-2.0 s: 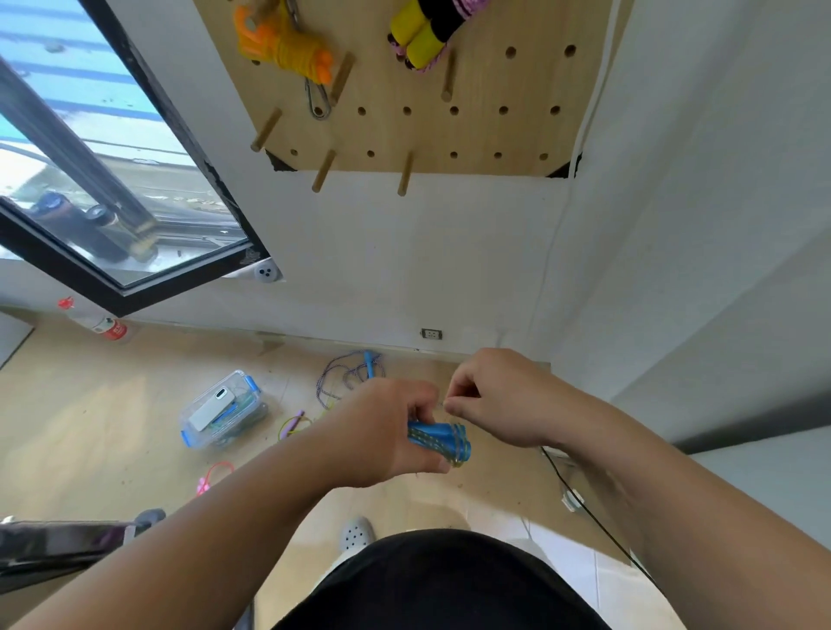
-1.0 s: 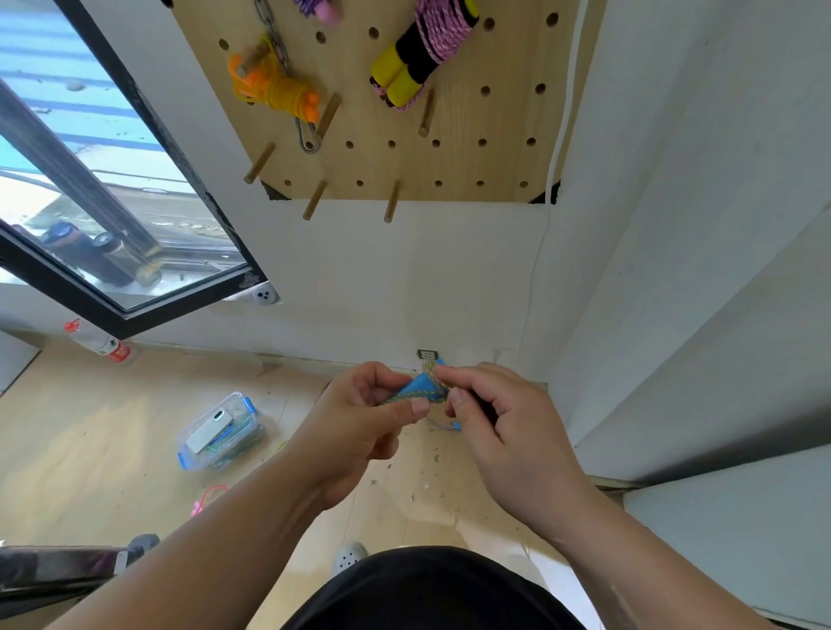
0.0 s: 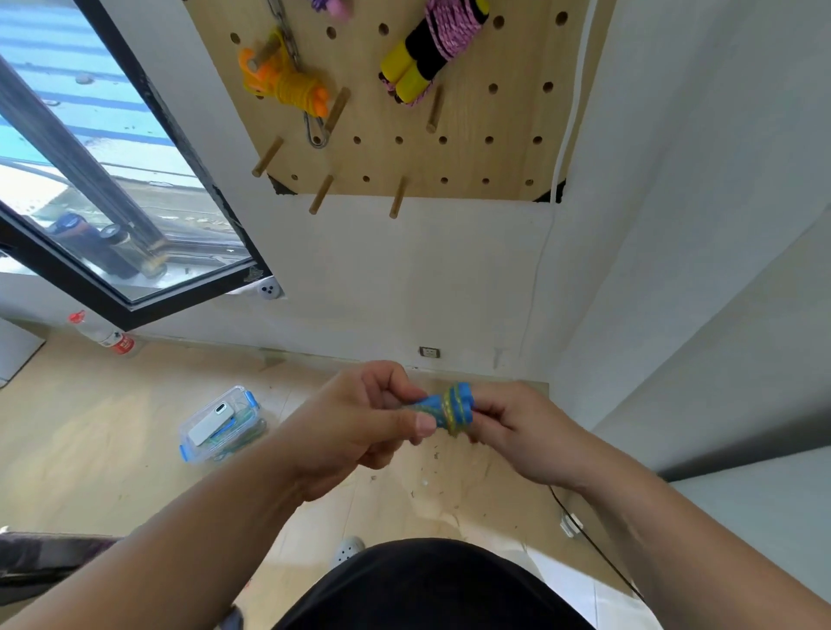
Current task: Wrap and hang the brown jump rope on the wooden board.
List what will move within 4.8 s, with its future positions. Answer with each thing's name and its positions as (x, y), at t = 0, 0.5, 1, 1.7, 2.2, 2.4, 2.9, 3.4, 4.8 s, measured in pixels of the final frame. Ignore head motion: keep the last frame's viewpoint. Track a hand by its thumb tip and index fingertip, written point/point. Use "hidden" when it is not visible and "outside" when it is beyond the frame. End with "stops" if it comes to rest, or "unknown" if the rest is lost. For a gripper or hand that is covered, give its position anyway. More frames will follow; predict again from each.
brown jump rope with blue handles: (443, 409) (409, 405) (402, 367) (448, 430) (411, 386) (414, 376) (437, 358) (464, 439) (456, 354)
left hand: (436, 436)/(414, 408) (422, 425)/(398, 403) (402, 379)/(377, 375) (440, 451)/(421, 422) (432, 400)/(404, 385) (432, 389)/(401, 377) (433, 378)/(419, 375) (454, 459)/(441, 428) (438, 378)/(429, 362)
right hand: (452, 413)/(444, 426) (421, 384)/(422, 399) (443, 393)/(418, 375) (452, 402)/(448, 410) (427, 375)/(408, 379) (441, 376)/(425, 373) (469, 396)/(454, 396) (468, 419)/(468, 426) (475, 386)/(477, 381)

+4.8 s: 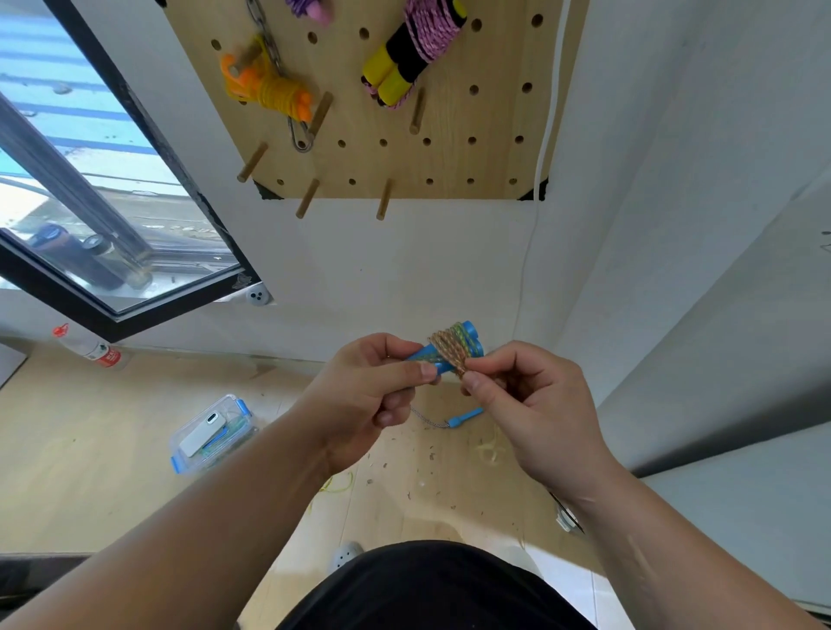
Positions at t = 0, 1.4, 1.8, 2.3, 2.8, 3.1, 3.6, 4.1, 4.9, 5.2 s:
brown jump rope with blue handles: (445, 349) (415, 379) (446, 368) (445, 345) (452, 323) (461, 332) (455, 433) (425, 373) (470, 319) (485, 416)
left hand: (429, 374)/(419, 359) (424, 391)/(401, 382) (434, 380)/(408, 372) (438, 358)/(412, 350) (441, 337)/(414, 333) (450, 354)/(428, 341) (441, 438)/(432, 416) (427, 378)/(404, 371) (442, 325)/(446, 325) (449, 415)/(460, 394)
right hand: (465, 380)/(466, 375) (429, 365)/(427, 378) (465, 350)/(456, 362) (473, 359)/(458, 357) (477, 361)/(464, 352) (474, 376)/(473, 380) (453, 389)/(462, 398) (442, 371)/(426, 371) (478, 374)/(482, 377) (487, 427)/(484, 425)

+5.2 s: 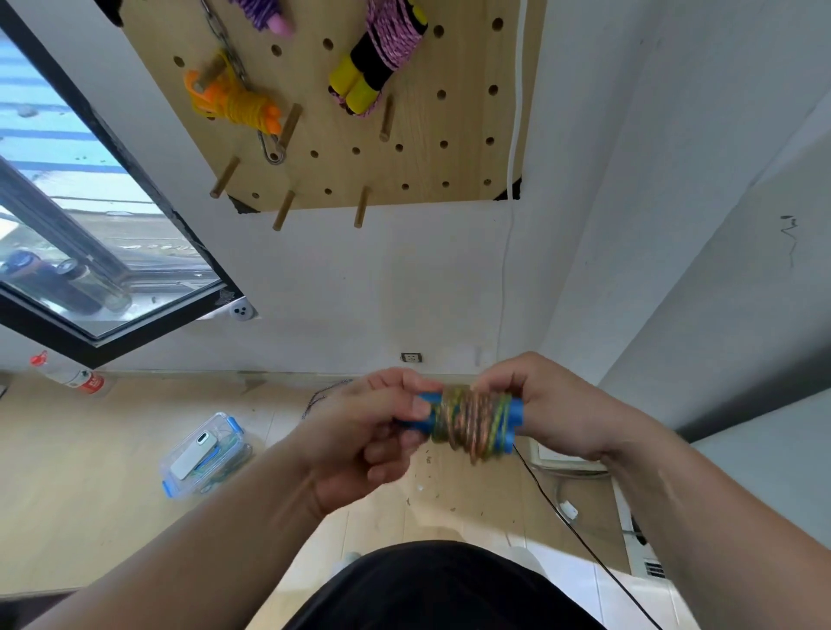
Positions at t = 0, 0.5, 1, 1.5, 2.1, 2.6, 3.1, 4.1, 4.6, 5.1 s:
brown jump rope with blue handles: (467, 420) (428, 442) (410, 396) (416, 367) (413, 444) (410, 442) (388, 407) (410, 407) (404, 417) (411, 424)
left hand: (430, 422)/(440, 400) (404, 448)/(405, 427) (399, 396)/(380, 386) (414, 341)/(423, 337) (422, 366)/(425, 415) (421, 405)/(420, 421) (393, 369)/(399, 383) (437, 428)/(419, 388) (436, 446)/(410, 398) (435, 447)/(418, 411)
right hand: (472, 430)/(468, 428) (421, 403)/(423, 411) (418, 386)/(402, 375) (431, 365)/(427, 374) (442, 368)/(438, 389) (472, 339)/(472, 359) (439, 364)/(409, 370) (440, 349)/(436, 382) (432, 398)/(434, 408) (434, 415)/(444, 419)

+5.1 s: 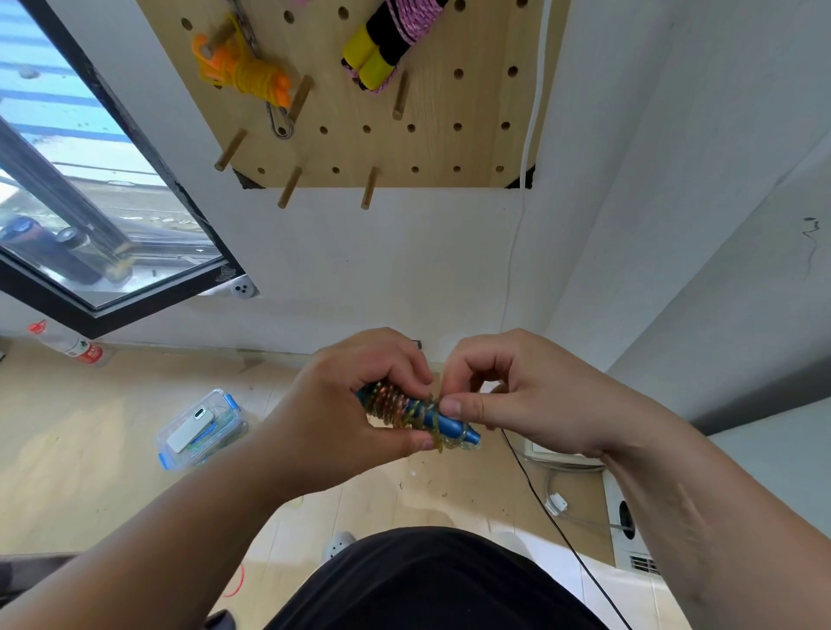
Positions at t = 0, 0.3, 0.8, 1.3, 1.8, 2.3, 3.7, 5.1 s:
brown jump rope with blue handles: (413, 412) (424, 405) (414, 387) (409, 386) (414, 400) (442, 382) (300, 309) (281, 232)
left hand: (437, 436)/(420, 398) (429, 422)/(441, 388) (442, 381)/(424, 375) (442, 385)/(426, 372) (435, 402)/(423, 392) (443, 396)/(421, 366) (292, 254)/(288, 269) (262, 180)/(266, 182)
right hand: (437, 404)/(447, 408) (440, 393)/(460, 401) (453, 385)/(455, 380) (442, 366)/(451, 375) (433, 377)/(434, 388) (453, 312)/(452, 330) (315, 271)/(306, 289) (283, 171)/(264, 180)

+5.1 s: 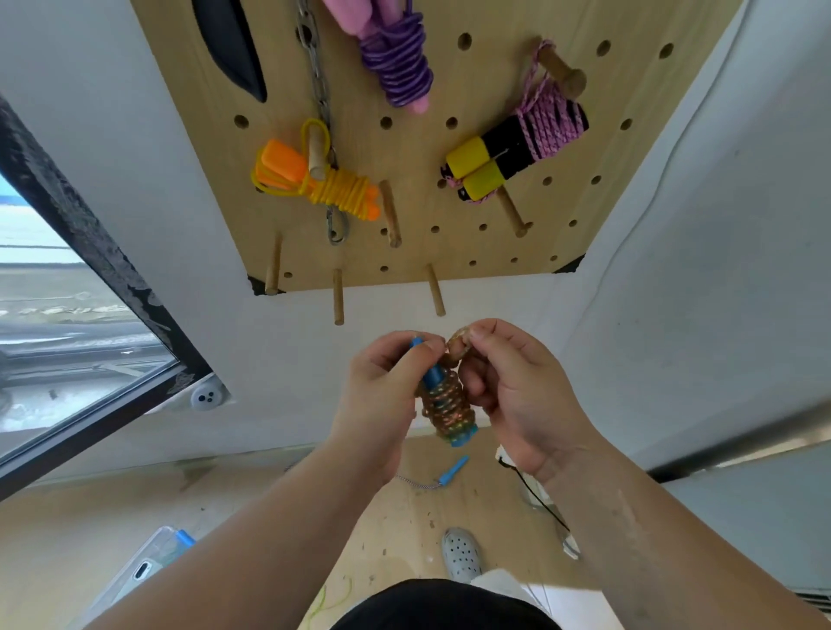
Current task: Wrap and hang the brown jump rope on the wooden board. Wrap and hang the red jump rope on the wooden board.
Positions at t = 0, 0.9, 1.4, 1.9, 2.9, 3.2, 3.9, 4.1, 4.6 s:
brown jump rope with blue handles: (445, 397) (511, 273) (513, 257) (502, 230) (490, 227) stops
left hand: (434, 344)/(448, 349) (494, 256)/(504, 261) (495, 232)/(503, 237) (488, 217)/(494, 217) (475, 233)/(464, 253) (395, 355)/(399, 365) outside outside outside
right hand: (471, 334)/(457, 352) (527, 247)/(528, 240) (535, 220)/(534, 213) (520, 206)/(522, 200) (527, 219)/(532, 230) (500, 317)/(501, 334) outside outside outside

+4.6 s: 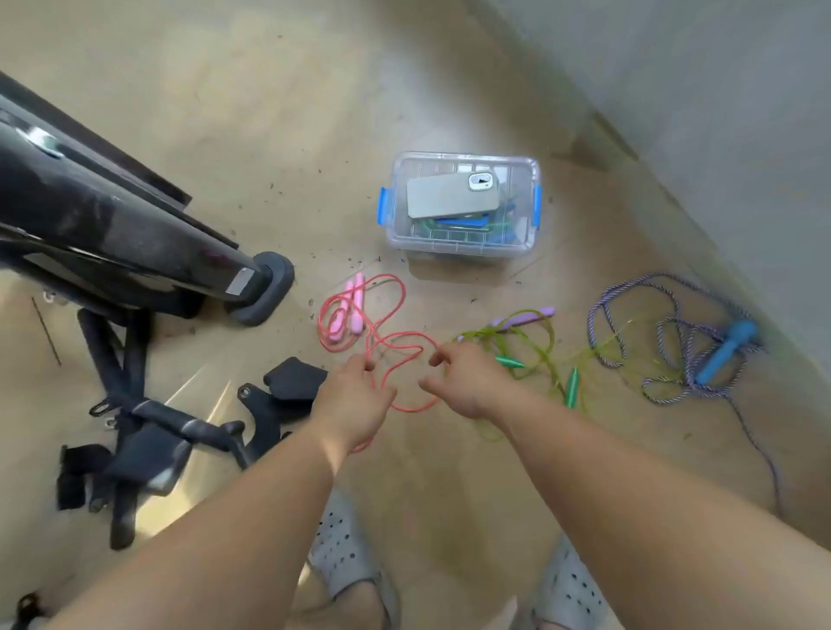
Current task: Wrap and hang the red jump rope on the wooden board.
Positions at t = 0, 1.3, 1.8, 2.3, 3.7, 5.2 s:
red jump rope with pink handles: (370, 338) (396, 338) hidden hidden hidden hidden
left hand: (392, 382)/(375, 367) (348, 352)/(357, 345) unknown
right hand: (418, 380)/(429, 365) (440, 357)/(431, 367) unknown

